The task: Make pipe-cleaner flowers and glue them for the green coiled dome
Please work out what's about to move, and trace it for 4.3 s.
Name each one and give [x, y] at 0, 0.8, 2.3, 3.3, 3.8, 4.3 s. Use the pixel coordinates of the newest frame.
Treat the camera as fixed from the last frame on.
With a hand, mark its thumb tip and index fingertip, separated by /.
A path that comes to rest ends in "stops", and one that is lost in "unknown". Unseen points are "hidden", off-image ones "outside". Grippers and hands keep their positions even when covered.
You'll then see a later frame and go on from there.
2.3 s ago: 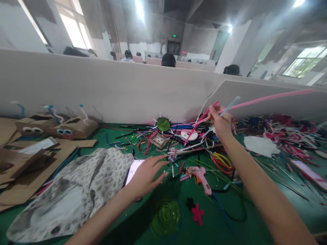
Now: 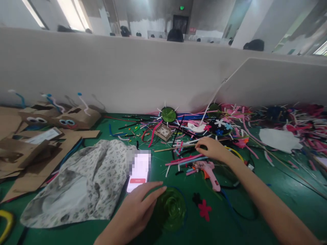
white pipe cleaner: [212, 101] [212, 101] hidden [186, 198] [174, 209] [170, 194]
left hand: [151, 202]/[165, 191] [154, 203]/[157, 199] [146, 212]/[154, 209] [181, 165]/[178, 178] [176, 180]/[169, 191] [175, 187]/[169, 198]
right hand: [198, 149]/[197, 150] [204, 140]/[207, 145] unknown

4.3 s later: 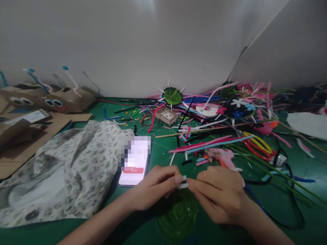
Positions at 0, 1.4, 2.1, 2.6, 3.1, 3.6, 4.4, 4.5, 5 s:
white pipe cleaner: [185, 184] [188, 177] [185, 181] [187, 173] [182, 167] [182, 165] [182, 172] [181, 172] [182, 177]
left hand: [182, 177]/[173, 192] [185, 177]/[179, 191] [185, 185]/[176, 197] [185, 178]/[183, 190] [184, 174]/[187, 187] [182, 169]/[184, 184] [182, 171]/[181, 188] [181, 170]/[180, 190] [181, 172]/[174, 193]
right hand: [193, 185]/[188, 184] [196, 181]/[191, 180] [197, 181]/[191, 180] [197, 178]/[192, 175] [193, 177]/[185, 168] [196, 174]/[188, 172] [188, 174]/[186, 178] [187, 177]/[184, 179] [190, 177]/[185, 177]

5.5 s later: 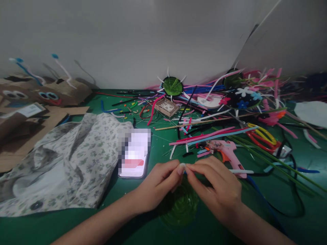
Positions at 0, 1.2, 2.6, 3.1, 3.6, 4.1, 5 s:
white pipe cleaner: [183, 167] [180, 167] [182, 159] [181, 160] [179, 158] [178, 162] [181, 165]
left hand: [184, 166]/[176, 185] [183, 164]/[174, 181] [182, 162]/[181, 174] [184, 164]/[185, 172] [181, 158]/[179, 171] [183, 163]/[174, 178] [180, 163]/[171, 178]
right hand: [190, 170]/[187, 170] [186, 176]/[183, 179] [192, 164]/[190, 161] [190, 170]/[185, 165] [192, 165]/[186, 165] [184, 175]/[181, 176] [191, 175]/[188, 174]

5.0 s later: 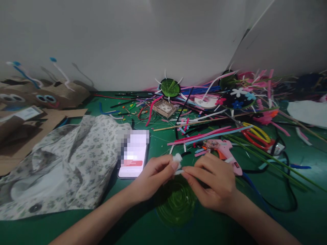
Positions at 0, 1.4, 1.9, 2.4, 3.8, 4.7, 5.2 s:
left hand: [178, 162]/[169, 177] [180, 163]/[171, 180] [182, 168]/[174, 187] [179, 161]/[177, 179] [181, 164]/[171, 178] [175, 154]/[174, 172] [177, 159]/[174, 171]
right hand: [188, 173]/[185, 172] [189, 171]/[186, 172] [190, 172]/[189, 174] [190, 170]/[188, 166] [183, 177]/[179, 178] [190, 167]/[186, 167] [188, 170]/[185, 171]

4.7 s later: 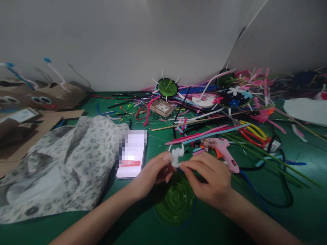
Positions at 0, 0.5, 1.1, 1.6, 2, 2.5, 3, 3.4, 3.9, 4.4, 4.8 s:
white pipe cleaner: [177, 158] [176, 161] [179, 159] [181, 159] [181, 161] [183, 166] [183, 163] [183, 165] [183, 163] [180, 165] [180, 169]
left hand: [171, 154]/[171, 171] [174, 158]/[171, 171] [174, 156]/[170, 167] [176, 160]/[174, 173] [177, 162]/[176, 178] [177, 165]/[176, 177] [181, 166]/[177, 178] [181, 169]/[175, 181] [182, 168]/[181, 175] [181, 170]/[175, 181] [180, 171]/[176, 183]
right hand: [187, 166]/[183, 166] [185, 169]/[181, 170] [185, 163]/[185, 166] [182, 164]/[187, 161] [181, 167]/[186, 165] [181, 169]/[184, 167] [182, 169]/[192, 158] [183, 165]/[201, 160] [183, 161]/[197, 154] [180, 165]/[189, 155] [182, 173]/[188, 159]

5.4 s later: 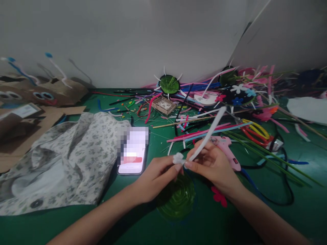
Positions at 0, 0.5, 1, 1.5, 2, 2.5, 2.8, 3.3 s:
white pipe cleaner: [183, 161] [184, 161] [182, 157] [180, 153] [176, 154] [178, 163] stops
left hand: [182, 165]/[179, 178] [183, 167]/[181, 180] [176, 157]/[175, 171] [176, 153]/[177, 166] [177, 154]/[176, 168] [181, 163]/[181, 162] [181, 164]/[183, 163] [177, 161]/[178, 162]
right hand: [185, 166]/[194, 151] [186, 166]/[194, 152] [184, 162]/[188, 153] [185, 158]/[189, 147] [182, 159]/[181, 155] [181, 168]/[190, 152] [178, 171]/[183, 157] [180, 171]/[182, 161]

